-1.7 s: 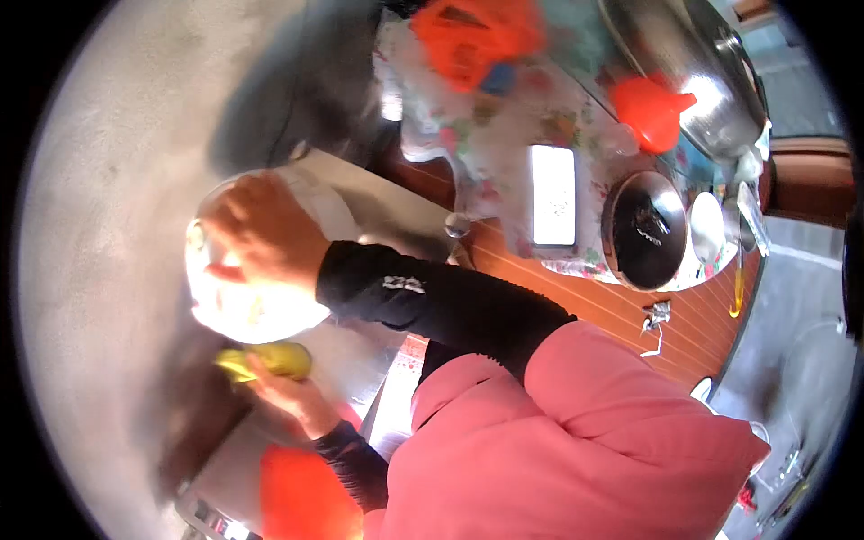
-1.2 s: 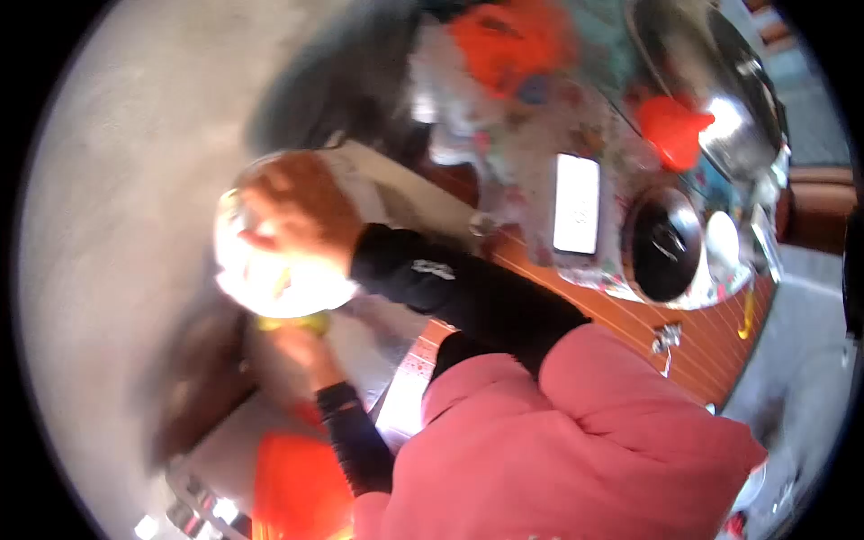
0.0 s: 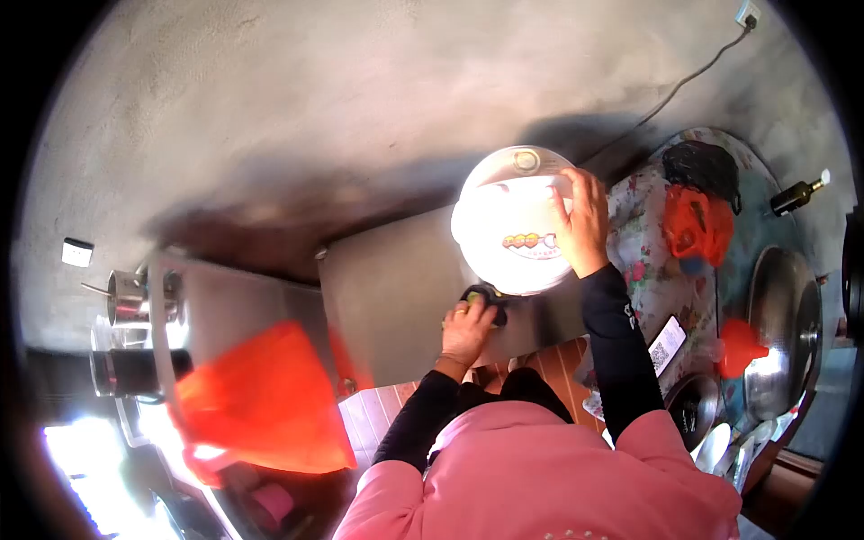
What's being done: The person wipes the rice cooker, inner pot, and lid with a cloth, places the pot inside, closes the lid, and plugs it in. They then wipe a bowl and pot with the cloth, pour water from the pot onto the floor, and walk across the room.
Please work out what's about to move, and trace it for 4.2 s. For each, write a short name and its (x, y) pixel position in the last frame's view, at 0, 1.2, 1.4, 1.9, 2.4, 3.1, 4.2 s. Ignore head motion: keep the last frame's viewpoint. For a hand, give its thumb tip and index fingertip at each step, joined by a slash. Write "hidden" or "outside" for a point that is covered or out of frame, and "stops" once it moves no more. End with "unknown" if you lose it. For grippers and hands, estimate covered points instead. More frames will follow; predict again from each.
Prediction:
yellow and black cloth: (483, 301) (392, 246) (463, 300) (362, 334) (515, 307) (562, 299) (547, 313)
left hand: (485, 322)/(492, 307) (398, 263)/(392, 248) (458, 327)/(464, 306) (381, 349)/(364, 333) (518, 329)/(518, 313) (477, 336)/(479, 331) (469, 351)/(470, 345)
right hand: (550, 192)/(567, 172) (554, 189)/(563, 171) (554, 189)/(562, 171) (562, 191)/(573, 171) (520, 340)/(531, 311) (571, 320)/(579, 301) (548, 331)/(547, 315)

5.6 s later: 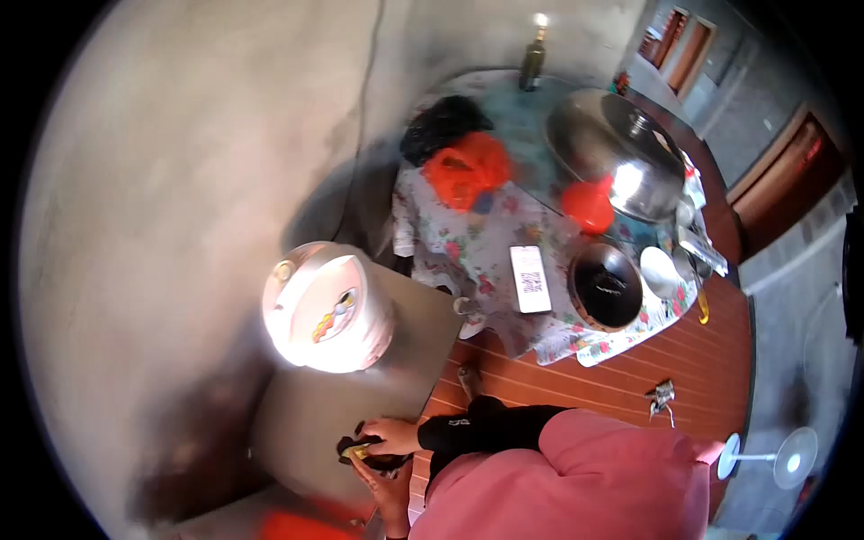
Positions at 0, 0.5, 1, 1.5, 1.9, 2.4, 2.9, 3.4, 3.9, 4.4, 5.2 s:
yellow and black cloth: (370, 452) (328, 425) (370, 411) (399, 395) (549, 336) (570, 300) (577, 288) (597, 303) (601, 288) (655, 290) (597, 275)
dark inner pot: (605, 286) (605, 286) (605, 286) (605, 286) (605, 286) (605, 286) (605, 286) (605, 286) (605, 286) (606, 286) (567, 306)
metal bowl tongs: (607, 282) (607, 282) (607, 282) (607, 282) (607, 282) (603, 278) (634, 254) (628, 225) (633, 235) stops
left hand: (404, 461)/(355, 450) (342, 439)/(320, 426) (376, 426)/(353, 417) (417, 409)/(392, 398) (543, 360)/(529, 342) (567, 302)/(555, 288) (573, 287)/(560, 274) (591, 302)/(582, 288) (601, 295)/(590, 282) (591, 303)/(575, 294) (560, 342)/(554, 323)
right hand: (372, 449)/(363, 438) (439, 429)/(431, 421) (526, 381)/(518, 380) (577, 354)/(567, 354) (557, 365)/(546, 355) (601, 285)/(599, 274) (626, 261)/(630, 264) (629, 232)/(633, 235) (630, 232)/(633, 222) (659, 284)/(650, 272) (590, 290)/(587, 283)

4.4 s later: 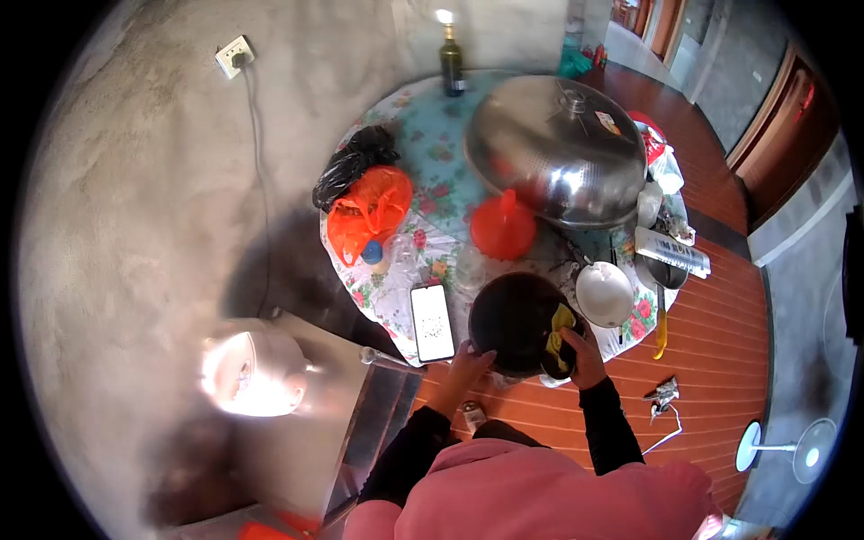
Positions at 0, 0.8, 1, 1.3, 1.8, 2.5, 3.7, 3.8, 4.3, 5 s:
yellow and black cloth: (560, 339) (472, 330) (406, 419) (342, 408) (372, 457) (416, 506) (293, 484) (287, 492) (268, 511) (333, 430)
dark inner pot: (521, 324) (462, 355) (422, 374) (376, 398) (345, 422) (308, 418) (305, 430) (303, 430) (313, 397) (313, 455)
left hand: (490, 351)/(478, 338) (433, 402)/(429, 381) (393, 426)/(386, 405) (357, 459)/(345, 440) (329, 480)/(318, 463) (297, 467)/(290, 444) (321, 464)/(333, 448) (321, 463)/(330, 444) (312, 460)/(323, 440) (312, 475)/(321, 455)
right hand: (562, 333)/(560, 312) (464, 347)/(459, 340) (417, 414)/(407, 402) (345, 406)/(334, 393) (369, 455)/(369, 452) (423, 498)/(405, 492) (290, 487)/(271, 430) (294, 509)/(267, 446) (289, 512)/(253, 509) (328, 427)/(320, 412)

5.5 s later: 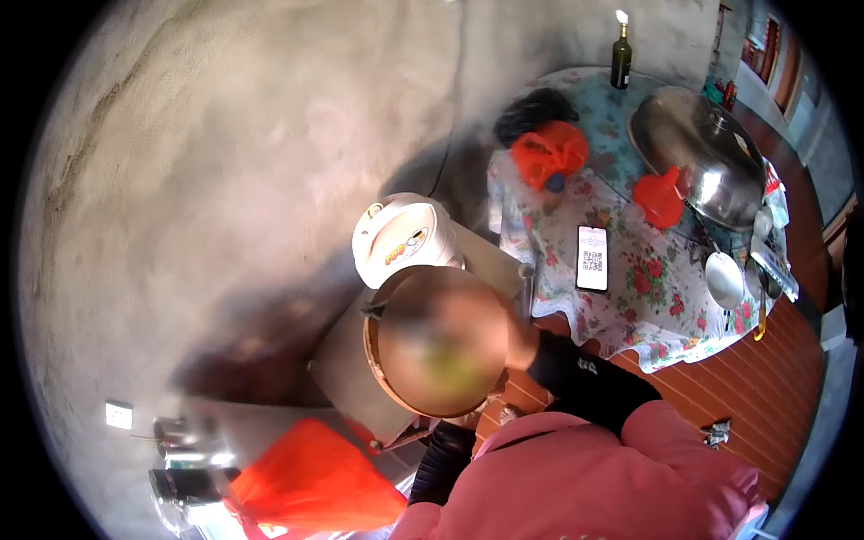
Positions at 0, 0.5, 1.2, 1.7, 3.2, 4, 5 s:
yellow and black cloth: (439, 354) (464, 395) (347, 409) (420, 419) (651, 290) (664, 273) (664, 273)
dark inner pot: (435, 340) (380, 363) (369, 372) (381, 380) (337, 347) stops
metal bowl tongs: (705, 236) (705, 236) (705, 236) (705, 236) (705, 236) (700, 230) (493, 349)
left hand: (454, 363)/(470, 343) (421, 371)/(424, 348) (378, 423)/(349, 412) (375, 416)/(359, 407) (354, 381)/(326, 373) (372, 407)/(376, 404) (503, 349)/(512, 344)
right hand: (456, 339)/(448, 319) (459, 406)/(453, 382) (350, 418)/(329, 407) (401, 421)/(395, 407) (659, 265)/(667, 267) (710, 242)/(711, 239) (525, 370)/(515, 374)

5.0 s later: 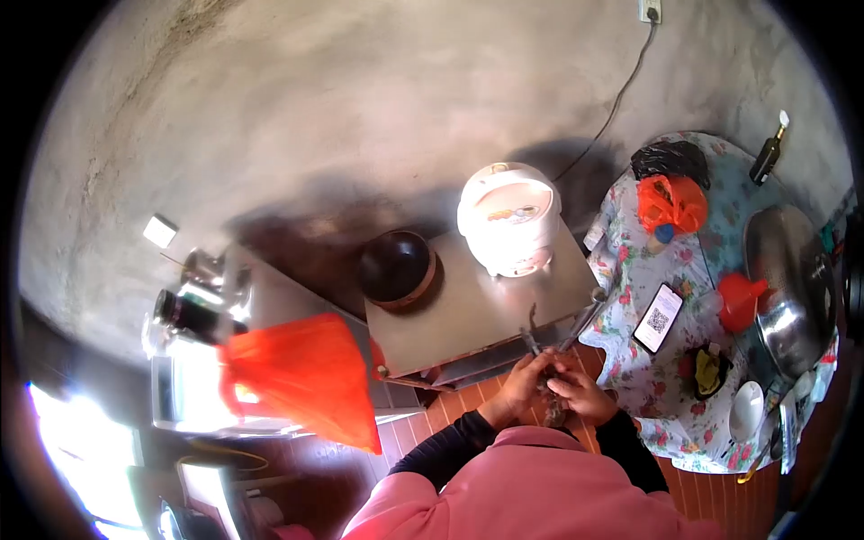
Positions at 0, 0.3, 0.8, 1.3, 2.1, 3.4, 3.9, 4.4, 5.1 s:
yellow and black cloth: (706, 370) (706, 370) (706, 370) (706, 370) (689, 386) (694, 372) (685, 338) (643, 346) (657, 354)
metal bowl tongs: (540, 346) (434, 317) (398, 271) (395, 265) stops
white bowl: (747, 412) (747, 412) (747, 412) (747, 412) (747, 412) (722, 368) (681, 357) (671, 325) (671, 313)
left hand: (548, 350)/(557, 351) (429, 303)/(441, 305) (399, 277)/(398, 268) (385, 260)/(388, 262) (652, 341)/(655, 335) (715, 346)/(713, 342) (654, 348)/(676, 324) (637, 323)/(653, 295) (639, 315)/(652, 292)
right hand: (555, 380)/(545, 379) (535, 394)/(528, 387) (555, 408)/(554, 401) (586, 404)/(590, 398) (680, 398)/(690, 387) (697, 386)/(701, 375) (672, 362)/(675, 352) (642, 368)/(650, 352) (660, 354)/(666, 335)

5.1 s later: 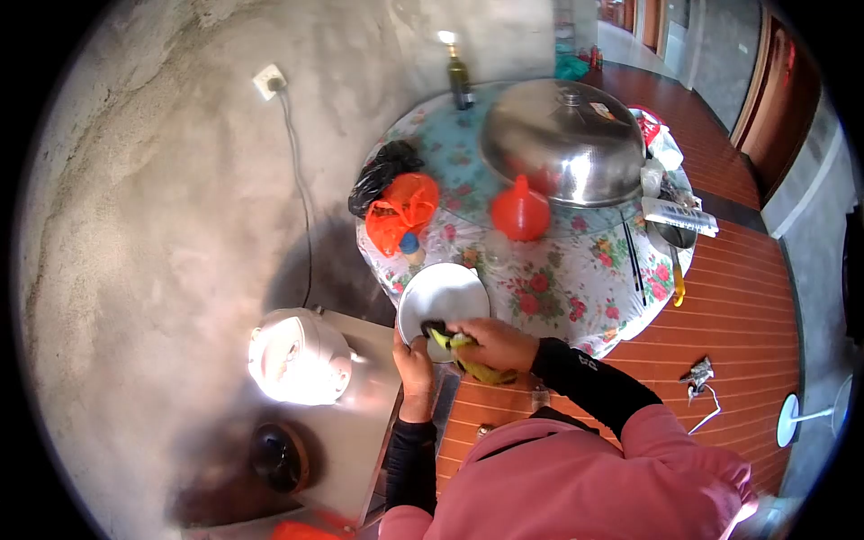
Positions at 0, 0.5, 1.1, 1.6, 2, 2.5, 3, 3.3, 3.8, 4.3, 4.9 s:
yellow and black cloth: (463, 351) (459, 303) (489, 281) (514, 307) (463, 272) (510, 312) (459, 292) (456, 298) (446, 299) (459, 358) (443, 377)
white bowl: (443, 312) (458, 308) (462, 309) (409, 302) (472, 331) (469, 318) (465, 296) (465, 310) (468, 321) (471, 329) (440, 333)
left hand: (422, 340)/(415, 314) (436, 335)/(427, 304) (433, 333)/(420, 297) (408, 318)/(410, 307) (466, 335)/(472, 321) (461, 330)/(461, 314) (453, 335)/(436, 302) (449, 335)/(433, 300) (438, 315)/(444, 314) (428, 322)/(441, 317) (414, 341)/(409, 333)
right hand: (456, 356)/(449, 336) (468, 321)/(468, 316) (455, 307)/(454, 299) (515, 302)/(508, 286) (465, 306)/(456, 289) (488, 302)/(477, 295) (470, 305)/(468, 288) (461, 322)/(460, 311) (448, 322)/(447, 315) (450, 356)/(445, 348) (452, 381)/(448, 370)

